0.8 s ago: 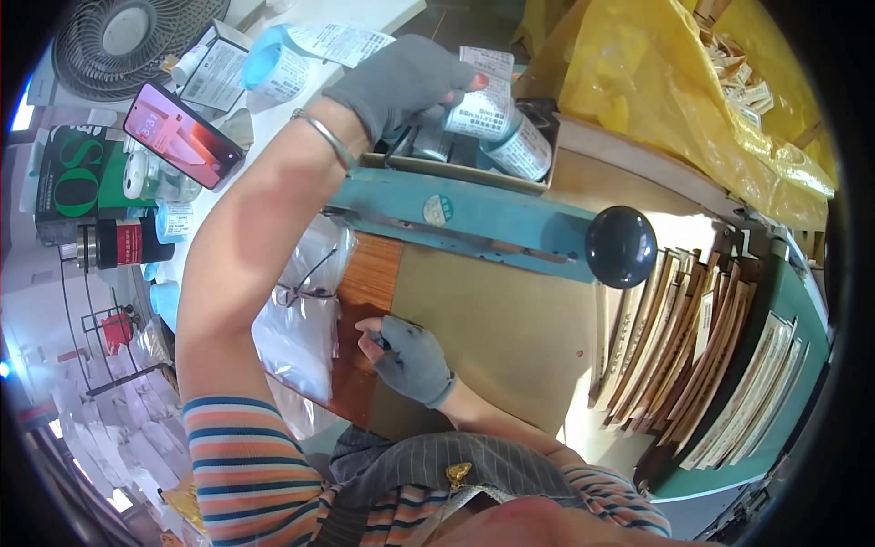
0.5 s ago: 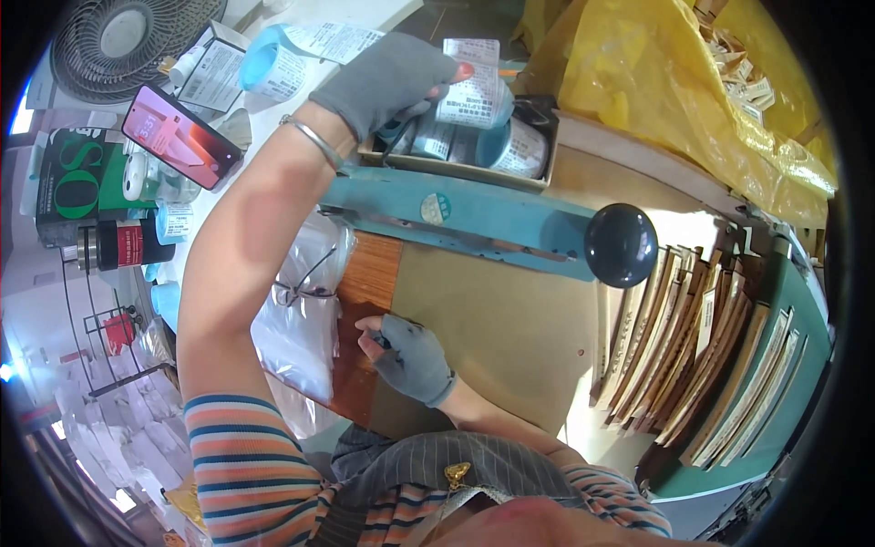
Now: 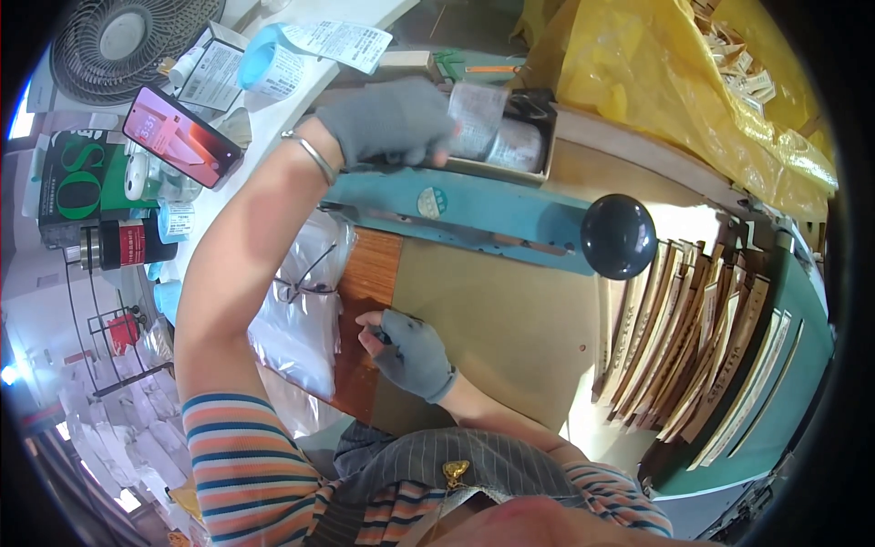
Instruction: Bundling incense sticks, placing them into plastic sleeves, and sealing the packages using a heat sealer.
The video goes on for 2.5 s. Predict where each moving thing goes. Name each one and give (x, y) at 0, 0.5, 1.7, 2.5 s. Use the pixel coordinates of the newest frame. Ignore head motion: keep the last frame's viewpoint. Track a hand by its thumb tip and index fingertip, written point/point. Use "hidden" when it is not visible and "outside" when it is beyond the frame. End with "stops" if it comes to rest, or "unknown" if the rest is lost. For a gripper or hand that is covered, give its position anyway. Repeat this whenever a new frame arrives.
bunch of tan paper-wrapped sticks: (673, 339) (673, 339) (634, 293) (574, 259)
left hand: (451, 124)/(430, 139) (422, 129)/(418, 115) (651, 318)/(614, 251) (527, 266)/(491, 217)
right hand: (364, 336)/(365, 322) (366, 336)/(365, 320) (699, 291)/(711, 292) outside

